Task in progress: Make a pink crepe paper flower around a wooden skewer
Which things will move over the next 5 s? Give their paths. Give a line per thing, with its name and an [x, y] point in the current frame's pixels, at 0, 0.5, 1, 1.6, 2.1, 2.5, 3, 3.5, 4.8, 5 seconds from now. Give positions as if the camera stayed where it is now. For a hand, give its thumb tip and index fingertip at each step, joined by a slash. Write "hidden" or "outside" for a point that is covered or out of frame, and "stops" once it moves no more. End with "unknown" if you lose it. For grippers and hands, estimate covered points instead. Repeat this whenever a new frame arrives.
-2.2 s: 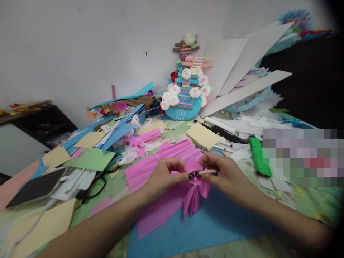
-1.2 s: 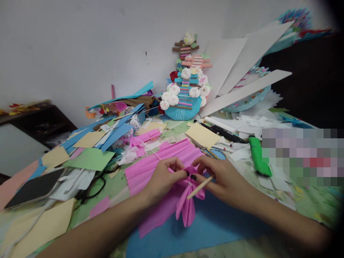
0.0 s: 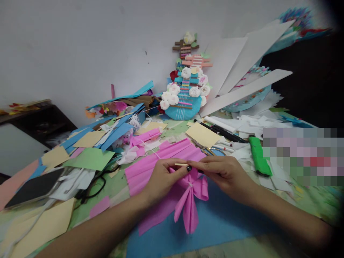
wooden skewer: [189, 166] [190, 167] [194, 170] [196, 170] [195, 169] [195, 170] [194, 171] stops
left hand: [190, 169]/[193, 164] [192, 171]/[195, 165] [194, 174]/[196, 167] [195, 176]/[194, 175] [193, 173]/[195, 170] [192, 173]/[196, 170] [191, 176]/[194, 171] [189, 175]/[192, 165] [194, 176]/[197, 169] [194, 176]/[197, 170]
right hand: [204, 168]/[186, 165] [204, 170]/[188, 168] [200, 169]/[198, 177] [199, 172]/[201, 177] [199, 171]/[200, 174] [199, 170]/[206, 182] [198, 172]/[201, 178] [196, 174]/[198, 178] [200, 172]/[199, 172] [199, 172]/[199, 173]

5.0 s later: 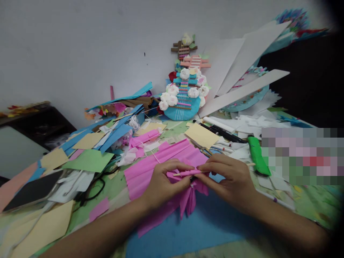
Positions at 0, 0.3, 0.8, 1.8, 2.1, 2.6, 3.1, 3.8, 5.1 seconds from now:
pink crepe paper flower: [190, 191] [188, 189] [190, 188] [192, 183] [192, 183] [190, 186] [190, 188] [192, 190] [189, 189]
wooden skewer: [191, 173] [190, 172] [191, 172] [191, 170] [190, 170] [193, 173] [191, 177] [191, 178] [187, 180]
left hand: [193, 177]/[196, 171] [191, 175]/[196, 169] [192, 176]/[194, 170] [192, 173]/[194, 164] [191, 173]/[192, 160] [171, 154]/[182, 145] [189, 171]/[187, 172] [191, 169]/[187, 171] [188, 167]/[184, 170]
right hand: [198, 173]/[198, 173] [199, 175]/[196, 175] [197, 171]/[194, 174] [198, 169]/[196, 168] [198, 171]/[194, 165] [199, 168]/[207, 175] [198, 173]/[205, 180] [199, 176]/[204, 177] [196, 177]/[202, 175]

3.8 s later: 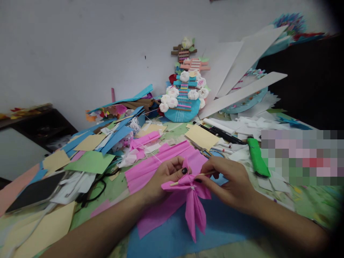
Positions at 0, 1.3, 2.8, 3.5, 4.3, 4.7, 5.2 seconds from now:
wooden skewer: [191, 179] [188, 181] [199, 168] [195, 174] [187, 173] [186, 174] [186, 170]
left hand: [191, 170]/[187, 172] [188, 169]/[184, 172] [196, 183]/[190, 174] [195, 179]/[184, 173] [194, 175]/[193, 164] [192, 173]/[194, 173] [192, 176]/[195, 175]
right hand: [199, 177]/[203, 178] [196, 178]/[202, 176] [195, 175]/[192, 174] [200, 178]/[204, 177] [198, 175]/[187, 167] [201, 171]/[186, 165] [202, 171]/[187, 168]

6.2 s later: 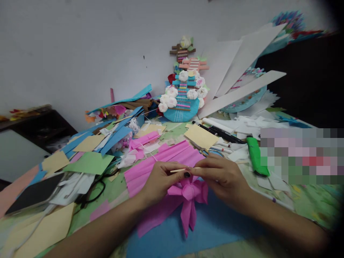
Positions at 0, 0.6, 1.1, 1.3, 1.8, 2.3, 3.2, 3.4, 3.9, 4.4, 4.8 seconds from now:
wooden skewer: [185, 171] [187, 174] [187, 174] [187, 175] [188, 175] [189, 175] [188, 174] [189, 173] [192, 172] [194, 171] [198, 171]
left hand: [190, 173]/[194, 173] [190, 176]/[195, 174] [194, 179]/[198, 180] [192, 178]/[197, 178] [190, 180]/[194, 176] [189, 180]/[196, 174] [187, 178]/[192, 178] [187, 179]/[193, 177] [188, 179]/[194, 176] [189, 181]/[192, 176] [187, 180]/[192, 170]
right hand: [202, 171]/[186, 172] [198, 169]/[193, 170] [195, 171]/[204, 182] [196, 172]/[202, 181] [194, 173]/[197, 178] [195, 174]/[197, 175] [193, 171]/[204, 180] [191, 172]/[202, 177] [191, 175]/[201, 175] [192, 173]/[199, 174] [195, 173]/[200, 174]

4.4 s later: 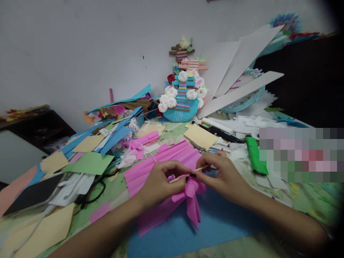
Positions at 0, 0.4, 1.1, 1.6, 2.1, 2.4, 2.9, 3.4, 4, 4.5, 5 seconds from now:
pink crepe paper flower: [191, 191] [191, 189] [190, 191] [191, 192] [191, 185] [191, 180] [190, 179] [191, 175] [189, 169] [190, 173] [190, 172]
wooden skewer: [195, 171] [198, 170] [196, 172] [197, 174] [192, 171] [193, 167] [192, 166] [195, 161] [195, 162] [196, 164] [193, 164]
left hand: [189, 180]/[193, 175] [188, 179]/[193, 170] [184, 183]/[194, 179] [184, 186]/[196, 182] [181, 184]/[194, 171] [187, 175]/[189, 170] [183, 173]/[184, 174] [173, 175]/[186, 162] [193, 175]/[187, 163] [198, 184]/[194, 164] [189, 167]/[191, 162]
right hand: [193, 172]/[200, 173] [195, 172]/[201, 173] [194, 175]/[201, 173] [193, 176]/[207, 183] [195, 171]/[204, 176] [197, 166]/[206, 173] [195, 165]/[204, 171] [199, 160]/[208, 167] [196, 163]/[208, 167] [197, 167]/[210, 168] [195, 165]/[210, 169]

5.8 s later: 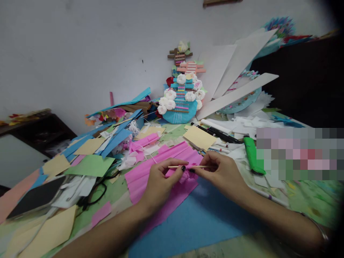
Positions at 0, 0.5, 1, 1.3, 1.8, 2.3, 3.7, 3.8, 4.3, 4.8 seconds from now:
pink crepe paper flower: [187, 174] [188, 174] [188, 174] [185, 172] [170, 155] [196, 192] [194, 184] [194, 184] [195, 183] [197, 189]
wooden skewer: [188, 167] [188, 168] [187, 168] [188, 164] [203, 151] [190, 162] [183, 163] [184, 163] [183, 164] [188, 163]
left hand: [184, 168]/[188, 165] [184, 169]/[189, 165] [184, 170]/[188, 165] [194, 179]/[187, 157] [170, 153]/[164, 142] unknown
right hand: [192, 167]/[202, 171] [192, 168]/[206, 171] [192, 167]/[206, 171] [193, 164]/[208, 169] [208, 157]/[212, 159] [193, 172]/[194, 175] [198, 184]/[190, 167] [200, 184]/[190, 167] [197, 183]/[190, 168] [195, 177]/[196, 170]

